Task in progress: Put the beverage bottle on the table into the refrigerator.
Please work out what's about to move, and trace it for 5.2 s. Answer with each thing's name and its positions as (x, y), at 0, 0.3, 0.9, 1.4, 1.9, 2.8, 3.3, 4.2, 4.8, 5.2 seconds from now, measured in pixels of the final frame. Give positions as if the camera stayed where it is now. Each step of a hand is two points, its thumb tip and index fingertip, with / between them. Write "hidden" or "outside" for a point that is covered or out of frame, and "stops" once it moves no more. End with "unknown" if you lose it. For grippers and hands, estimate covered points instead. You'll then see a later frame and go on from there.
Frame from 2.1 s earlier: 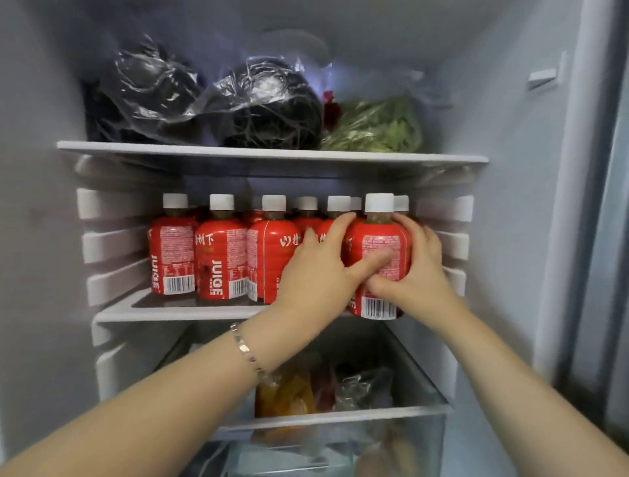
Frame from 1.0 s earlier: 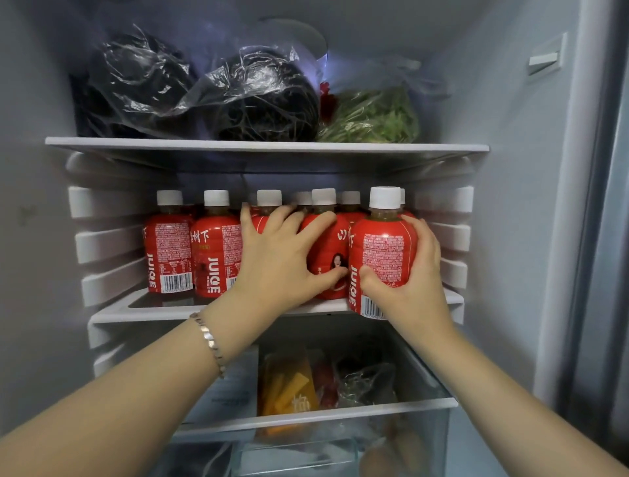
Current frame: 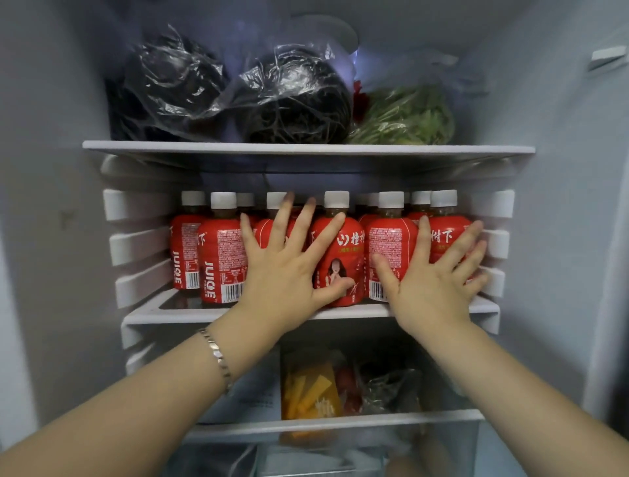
bunch of three red juice bottles: (390, 254) (400, 255) (382, 272) stops
left hand: (350, 275)/(334, 214) (335, 269)/(320, 213) unknown
right hand: (374, 252)/(428, 211) (377, 278)/(402, 265) unknown

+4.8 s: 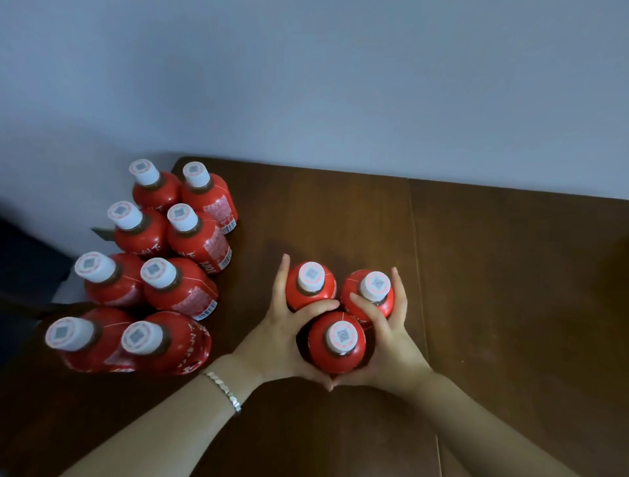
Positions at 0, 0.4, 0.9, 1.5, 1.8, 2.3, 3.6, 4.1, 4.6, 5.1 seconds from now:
bunch of three red juice bottles: (339, 311) (342, 310) outside hidden hidden hidden hidden hidden hidden hidden
left hand: (336, 388)/(345, 303) (342, 377)/(346, 306) outside unknown
right hand: (327, 389)/(343, 292) (330, 382)/(351, 295) outside unknown

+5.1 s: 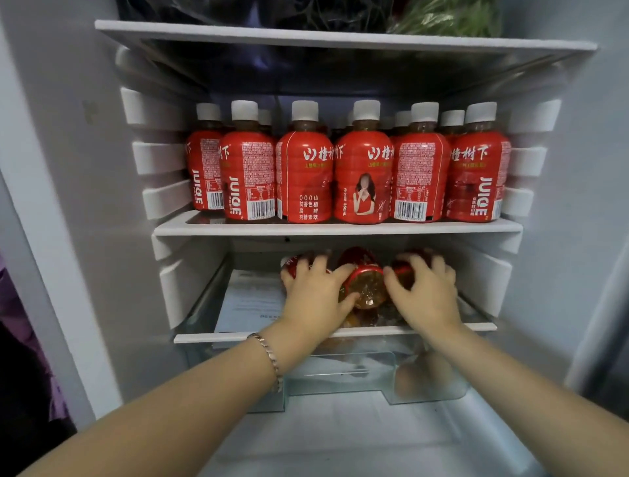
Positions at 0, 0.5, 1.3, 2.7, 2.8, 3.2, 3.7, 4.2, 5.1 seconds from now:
bunch of three red juice bottles: (359, 278) (365, 260) (375, 264) stops
left hand: (357, 289)/(352, 257) (331, 271)/(324, 249) outside unknown
right hand: (382, 271)/(396, 256) (404, 263)/(405, 228) outside unknown

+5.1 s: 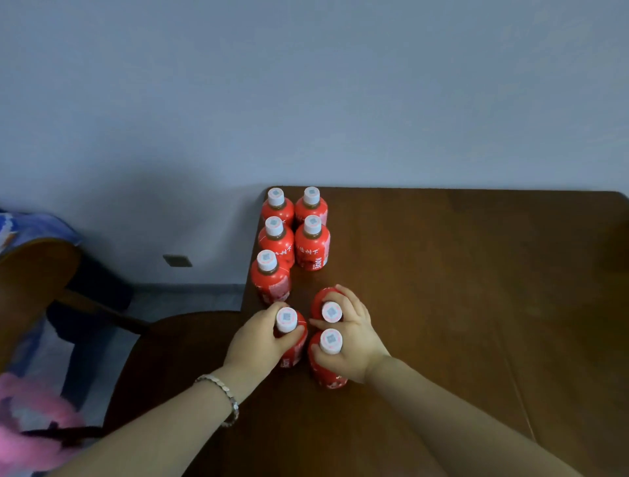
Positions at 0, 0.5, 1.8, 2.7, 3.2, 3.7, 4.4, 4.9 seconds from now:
red juice bottle with white cap: (289, 339) (583, 474) hidden hidden hidden hidden hidden hidden
pair of red juice bottles: (330, 339) outside hidden hidden hidden hidden hidden hidden
left hand: (304, 327)/(295, 310) outside unknown
right hand: (314, 345)/(307, 327) outside unknown

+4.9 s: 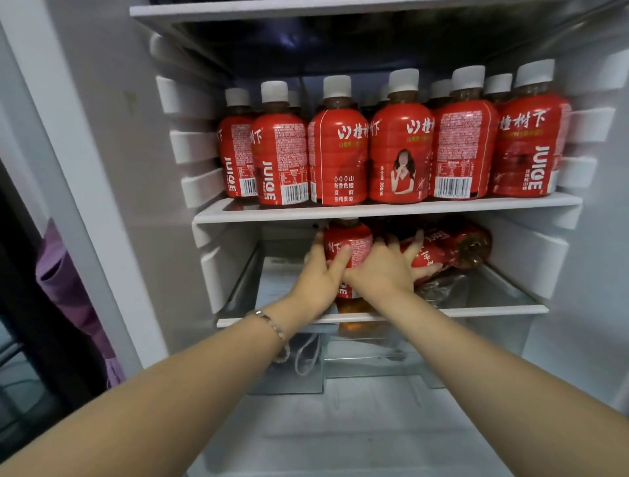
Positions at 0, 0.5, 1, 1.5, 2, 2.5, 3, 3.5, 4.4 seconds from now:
pair of red juice bottles: (413, 260) (431, 257) hidden hidden hidden hidden hidden hidden hidden
left hand: (348, 244)/(333, 231) (277, 288)/(286, 299) outside unknown
right hand: (331, 254)/(367, 234) (342, 282)/(379, 239) outside unknown

